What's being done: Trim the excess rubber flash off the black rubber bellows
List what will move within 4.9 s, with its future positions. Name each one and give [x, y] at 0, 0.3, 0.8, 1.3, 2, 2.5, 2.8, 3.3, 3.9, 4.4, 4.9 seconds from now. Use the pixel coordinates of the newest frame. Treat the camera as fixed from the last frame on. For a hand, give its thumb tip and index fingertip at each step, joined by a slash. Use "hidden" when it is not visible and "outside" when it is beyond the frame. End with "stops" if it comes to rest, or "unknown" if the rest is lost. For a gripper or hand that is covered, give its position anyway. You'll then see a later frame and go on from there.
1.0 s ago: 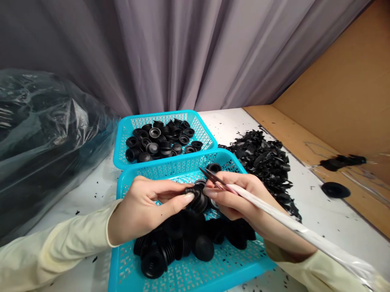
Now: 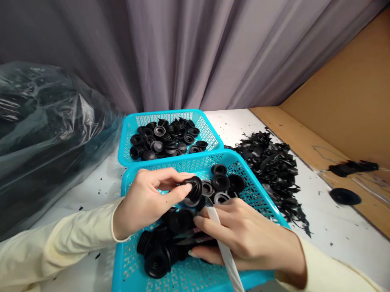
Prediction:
black rubber bellows: [193, 190] [194, 194] [193, 205] [194, 206] [195, 208] [196, 209] [196, 206] [194, 195] [192, 194] [191, 194] [199, 187]
pink thread snips: [194, 238] [203, 233] stops
long white-wrapped trimming knife: [225, 251] [309, 284] [295, 224] [279, 200] [274, 202] [277, 210] [283, 204] [289, 204] [291, 206] [291, 208] [308, 226]
left hand: [189, 185]/[194, 185] [191, 188]/[194, 190] [187, 197]/[194, 200] [188, 199]/[192, 206] [189, 202]/[193, 209] [188, 202]/[194, 208] [190, 198]/[195, 202] [193, 190]/[197, 188] [190, 185]/[192, 186] [189, 187]/[192, 186] [194, 187]/[200, 180]
right hand: [195, 251]/[197, 233] [262, 247]/[209, 200] [217, 192]/[227, 197] [208, 195]/[210, 199] [207, 200]/[224, 217] [205, 203]/[211, 216] [209, 193]/[221, 209] [217, 193]/[229, 209] [215, 195]/[230, 212] [215, 193]/[229, 210] [238, 171]/[225, 154]

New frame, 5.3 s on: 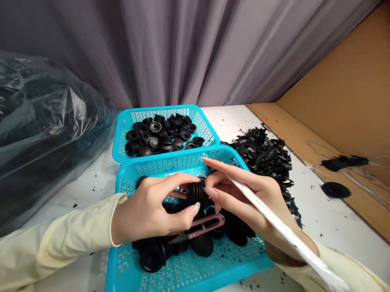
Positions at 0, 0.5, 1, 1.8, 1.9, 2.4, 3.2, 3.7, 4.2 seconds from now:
black rubber bellows: [196, 193] [199, 200] [195, 202] [183, 204] [182, 204] [181, 205] [180, 208] [181, 209] [182, 210]
long white-wrapped trimming knife: [280, 226] [274, 226] [275, 227] [287, 199] [286, 198] [283, 213] [282, 210] [280, 206] [280, 209]
left hand: [193, 203]/[203, 185] [193, 203]/[197, 207] [186, 198]/[191, 208] [179, 197]/[187, 200] [180, 198]/[188, 200] [181, 198]/[189, 201] [180, 199]/[191, 205] [182, 201]/[191, 208] [182, 201]/[190, 210]
right hand: [209, 191]/[198, 161] [211, 195]/[195, 164] [208, 195]/[192, 172] [218, 172]/[211, 177] [219, 180]/[218, 192] [217, 204]/[200, 207] [215, 204]/[222, 224] [212, 201]/[213, 220] [211, 205]/[216, 224]

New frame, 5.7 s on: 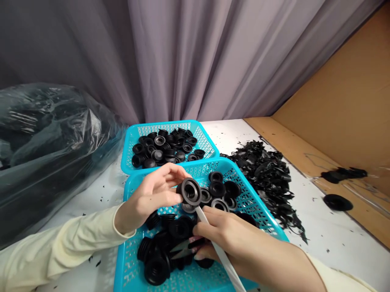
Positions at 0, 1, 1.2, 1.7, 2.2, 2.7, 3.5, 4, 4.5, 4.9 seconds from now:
pink thread snips: [192, 246] [225, 185] [223, 186] [222, 190] [219, 189] stops
long white-wrapped trimming knife: [222, 253] [293, 220] [291, 220] [285, 225] [280, 224] [280, 224] [274, 225] [272, 225] stops
left hand: [185, 197]/[190, 180] [190, 197]/[200, 185] [192, 200]/[197, 185] [192, 201]/[195, 184] [193, 201]/[195, 183] stops
right hand: [197, 248]/[198, 247] [219, 194]/[224, 200] [219, 193]/[221, 200] [215, 197]/[218, 201] [214, 196]/[215, 200] stops

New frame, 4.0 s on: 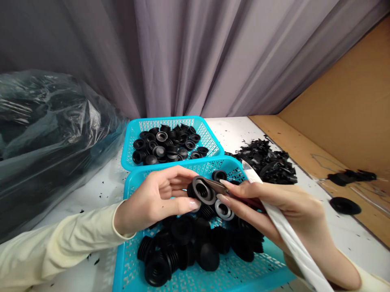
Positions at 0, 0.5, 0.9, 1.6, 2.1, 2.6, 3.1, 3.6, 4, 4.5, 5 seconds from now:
black rubber bellows: [202, 191] [202, 190] [202, 189] [202, 190] [200, 194] [199, 196] [198, 195] [198, 195] [199, 198] [198, 199] [196, 203]
pink thread snips: [225, 191] [225, 191] [226, 190] [225, 191] [224, 194] [224, 195] [223, 194] [222, 194] [222, 196] [221, 198] [220, 201]
long white-wrapped trimming knife: [288, 233] [288, 233] [286, 233] [285, 232] [283, 233] [282, 235] [279, 234] [278, 234] [276, 234] [275, 236] [272, 236]
left hand: [201, 207]/[202, 183] [201, 206]/[202, 182] [201, 204]/[203, 181] [201, 204]/[203, 182] [199, 206]/[203, 186] [196, 206]/[203, 188] [194, 200]/[214, 183] [195, 201]/[216, 181] [193, 202]/[216, 185] [191, 202]/[221, 185] [188, 203]/[221, 195]
right hand: [223, 200]/[225, 200] [223, 200]/[225, 199] [223, 198]/[225, 199] [225, 200]/[226, 201] [223, 203]/[222, 200] [223, 204]/[222, 201] [221, 203]/[221, 201] [220, 204]/[221, 204] [220, 204]/[221, 203] [220, 207]/[223, 207] [218, 209]/[219, 207]

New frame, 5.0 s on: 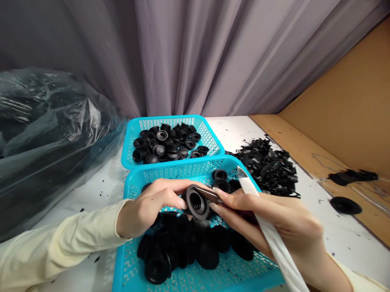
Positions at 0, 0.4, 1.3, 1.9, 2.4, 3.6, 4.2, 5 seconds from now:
black rubber bellows: [196, 202] [195, 204] [188, 210] [193, 194] [199, 199] [210, 201] [212, 202] [198, 209]
pink thread snips: [220, 200] [219, 201] [218, 205] [233, 176] [233, 185] [244, 190] [245, 190] [239, 193]
long white-wrapped trimming knife: [272, 235] [271, 236] [273, 237] [301, 218] [294, 217] [301, 243] [304, 242] [296, 245]
left hand: [188, 202]/[221, 194] [186, 200]/[218, 200] [181, 196]/[214, 214] [193, 207]/[206, 177] [198, 211]/[204, 180] [209, 210]/[210, 192] [211, 209]/[218, 196] [201, 206]/[205, 209]
right hand: [219, 208]/[220, 206] [219, 209]/[219, 207] [217, 213]/[217, 213] [224, 176]/[223, 175] [213, 188]/[235, 197] [219, 205]/[240, 205] [222, 201]/[239, 204] [219, 202]/[241, 206]

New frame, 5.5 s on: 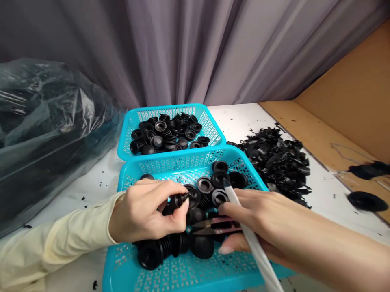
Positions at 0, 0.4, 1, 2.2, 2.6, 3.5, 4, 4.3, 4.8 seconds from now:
black rubber bellows: [177, 201] [181, 203] [185, 207] [182, 213] [182, 213] [178, 206] [189, 205] [190, 205] [196, 208]
long white-wrapped trimming knife: [253, 241] [304, 207] [300, 222] [291, 198] [288, 197] [357, 212] [372, 213] [366, 213] hidden
left hand: [181, 196]/[190, 199] [186, 199]/[192, 200] [188, 205]/[193, 203] [186, 207]/[189, 212] [186, 206]/[189, 214] [184, 202]/[191, 205] [187, 207]/[195, 200] [190, 208]/[195, 195] [207, 242]/[195, 194]
right hand: [221, 238]/[224, 228] [230, 198]/[216, 187] [218, 213]/[238, 241] [214, 201]/[237, 224] [211, 201]/[235, 223] [231, 193]/[257, 220] [236, 197]/[259, 227] [235, 195]/[259, 227] [237, 199]/[259, 234]

